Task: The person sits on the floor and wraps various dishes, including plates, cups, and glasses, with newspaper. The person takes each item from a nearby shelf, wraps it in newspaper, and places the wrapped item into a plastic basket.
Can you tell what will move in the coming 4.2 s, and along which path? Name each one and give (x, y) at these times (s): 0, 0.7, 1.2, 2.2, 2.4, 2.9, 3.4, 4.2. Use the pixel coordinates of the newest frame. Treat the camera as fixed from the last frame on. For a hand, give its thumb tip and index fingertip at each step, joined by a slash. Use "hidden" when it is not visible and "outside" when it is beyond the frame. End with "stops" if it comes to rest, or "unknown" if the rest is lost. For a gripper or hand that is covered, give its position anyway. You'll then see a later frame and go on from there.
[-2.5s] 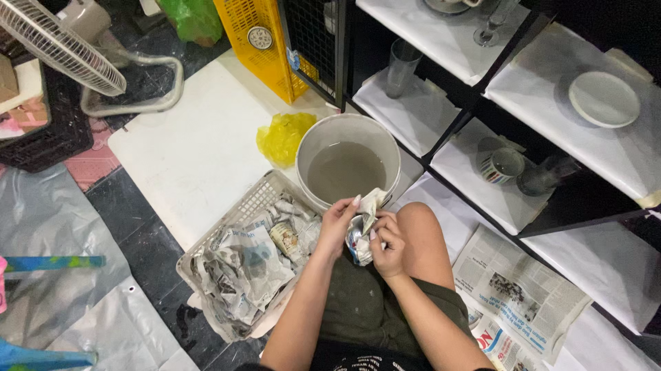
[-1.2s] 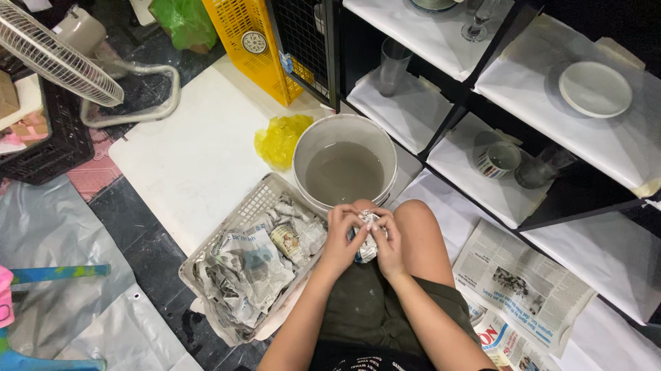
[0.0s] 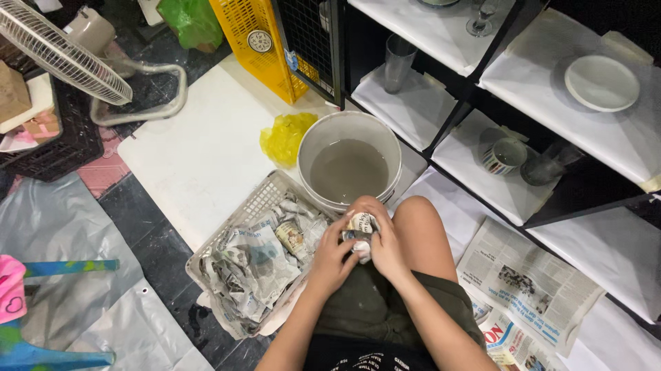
small cup wrapped in newspaper: (360, 235) (364, 229) (317, 226) (316, 232) (314, 233) stops
newspaper sheet with blue box and photo: (258, 259) (258, 259) (258, 259) (258, 259) (258, 259) (256, 262) (245, 234) (400, 221)
left hand: (362, 254)/(358, 239) (371, 256)/(363, 232) (293, 225)/(304, 219) (315, 227)/(303, 228) (314, 232)/(305, 233) (243, 256)/(222, 248) (207, 235)/(215, 240) (336, 233)/(312, 202)
right hand: (377, 232)/(368, 208) (381, 202)/(368, 206) (317, 215)/(313, 212) (324, 245)/(321, 226) (321, 240)/(320, 228) (304, 247)/(307, 223) (296, 228)/(302, 217) (447, 206)/(463, 195)

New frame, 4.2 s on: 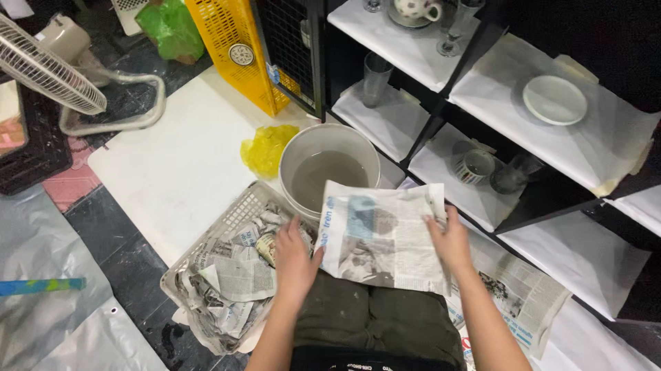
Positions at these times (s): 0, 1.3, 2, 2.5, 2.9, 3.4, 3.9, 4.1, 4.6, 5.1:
newspaper sheet with blue box and photo: (382, 235) (386, 248) (414, 262) (411, 263) (401, 258) (401, 269) (424, 265) (426, 269) (415, 254) (409, 247)
small white saucer: (555, 100) (555, 100) (542, 106) (564, 124) (437, 251) (401, 253) (412, 252) (412, 255) hidden hidden
left hand: (321, 247)/(296, 217) (339, 222)/(336, 224) (361, 228)/(361, 225) (360, 229)/(361, 227) (354, 225)/(354, 226) (355, 233)/(356, 231) (392, 254)/(403, 238) (402, 260)/(410, 250) (406, 281)/(397, 270) (390, 310)/(397, 260)
right hand: (426, 219)/(441, 208) (445, 232)/(441, 231) (545, 141)/(558, 114) (562, 157)/(570, 141) (447, 275)/(443, 264) (416, 280)/(411, 264) (417, 285)/(410, 264) (451, 278)/(464, 258) (436, 279)/(426, 256) (416, 280)/(415, 256)

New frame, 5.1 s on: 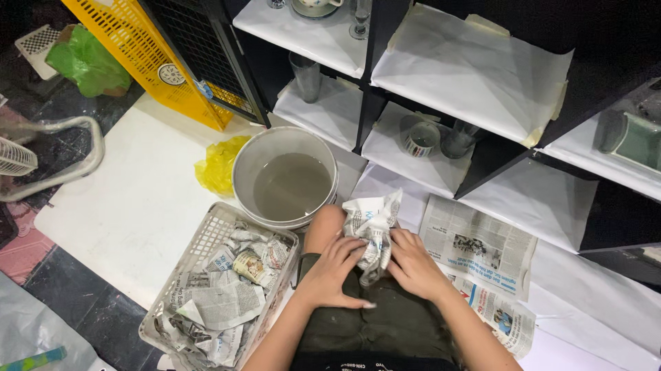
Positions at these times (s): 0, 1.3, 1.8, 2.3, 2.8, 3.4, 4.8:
newspaper sheet with blue box and photo: (374, 232) (376, 235) (375, 231) (333, 218) (312, 226) (285, 258) (281, 254)
newspaper sheet with black headline: (223, 301) (223, 301) (223, 301) (223, 301) (223, 301) (223, 301) (211, 310)
left hand: (365, 300)/(363, 249) (367, 221)/(370, 220) (370, 226)/(340, 197) (309, 214)/(316, 188) (294, 231)/(285, 215) (278, 268)/(275, 263) (249, 268)/(222, 277)
right hand: (387, 263)/(383, 239) (383, 251)/(380, 239) (385, 225)/(383, 209) (337, 267)/(328, 254) (318, 227)/(314, 211) (290, 242)/(294, 226) (281, 277)/(277, 271)

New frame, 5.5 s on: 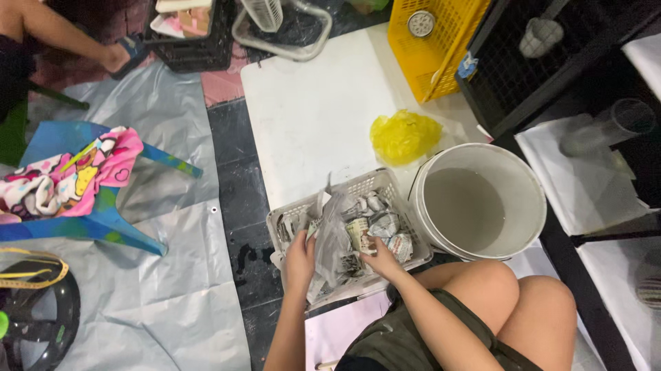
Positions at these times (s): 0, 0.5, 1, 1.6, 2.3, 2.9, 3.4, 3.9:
newspaper sheet with black headline: (329, 239) (372, 208) (475, 235) (526, 289) (528, 319) (512, 316) (525, 319) (519, 307)
newspaper sheet with blue headline: hidden (414, 138) (539, 200) (327, 220) (343, 243) stops
striped ceramic cup: (649, 292) (649, 292) (649, 292) (649, 292) (649, 292) (649, 292) (646, 281) (593, 344)
left hand: (313, 236)/(309, 234) (336, 227)/(339, 216) (422, 281)/(422, 264) (309, 252)/(306, 254) (479, 301)/(480, 265) (468, 293)/(452, 245) (465, 282)/(465, 246) (466, 286)/(467, 255)
right hand: (358, 253)/(368, 237) (411, 228)/(401, 220) (520, 281)/(514, 269) (571, 318)/(567, 312) (547, 350)/(592, 350) (617, 303)/(656, 301) (614, 278)/(633, 286) (573, 354)/(579, 351)

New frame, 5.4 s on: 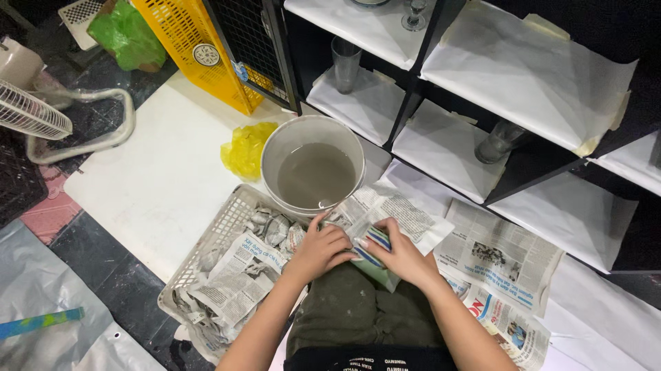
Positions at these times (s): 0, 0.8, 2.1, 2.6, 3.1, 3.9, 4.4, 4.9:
newspaper sheet with black headline: (387, 225) (374, 225) (363, 245) (373, 237) (401, 239) (410, 237) (410, 240) (411, 234)
left hand: (355, 258)/(347, 247) (373, 250)/(366, 225) (358, 242)/(335, 215) (366, 231)/(358, 223) (403, 243)/(395, 219) (397, 220)/(404, 215) (410, 229)/(414, 216) (409, 229)/(408, 215)
right hand: (366, 244)/(376, 226) (369, 265)/(372, 221) (373, 281)/(379, 232) (370, 276)/(389, 234) (380, 270)/(409, 231) (391, 261)/(416, 236) (392, 261)/(418, 230) (418, 229)/(417, 206)

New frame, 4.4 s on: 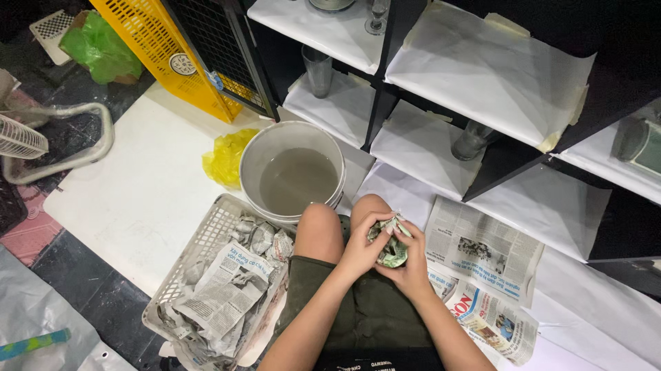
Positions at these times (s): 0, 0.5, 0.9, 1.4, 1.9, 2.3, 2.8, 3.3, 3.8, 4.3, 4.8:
newspaper sheet with black headline: (389, 241) (390, 235) (388, 230) (377, 224) (352, 228) (315, 247) (239, 238) (242, 232) (253, 227) stops
newspaper sheet with blue headline: (224, 289) (224, 289) (224, 289) (224, 289) (224, 289) (224, 289) (224, 289) (224, 289) (224, 289) (235, 300) (219, 286)
left hand: (388, 230)/(392, 216) (389, 229)/(387, 215) (397, 247)/(389, 237) (375, 206)/(363, 200) (355, 221)/(335, 195) (298, 233)/(294, 222) (234, 230)/(223, 240) (245, 220)/(225, 230) (237, 262)/(216, 256) (209, 321)/(198, 317) (190, 284)/(189, 285)
right hand: (374, 262)/(397, 230) (398, 229)/(395, 205) (398, 222)/(385, 211) (380, 199)/(369, 198) (364, 200)/(345, 205) (321, 206)/(319, 205) (290, 245)/(286, 243) (269, 254)/(270, 251) (262, 249)/(263, 248) (262, 262)/(264, 262) (256, 269)/(254, 256)

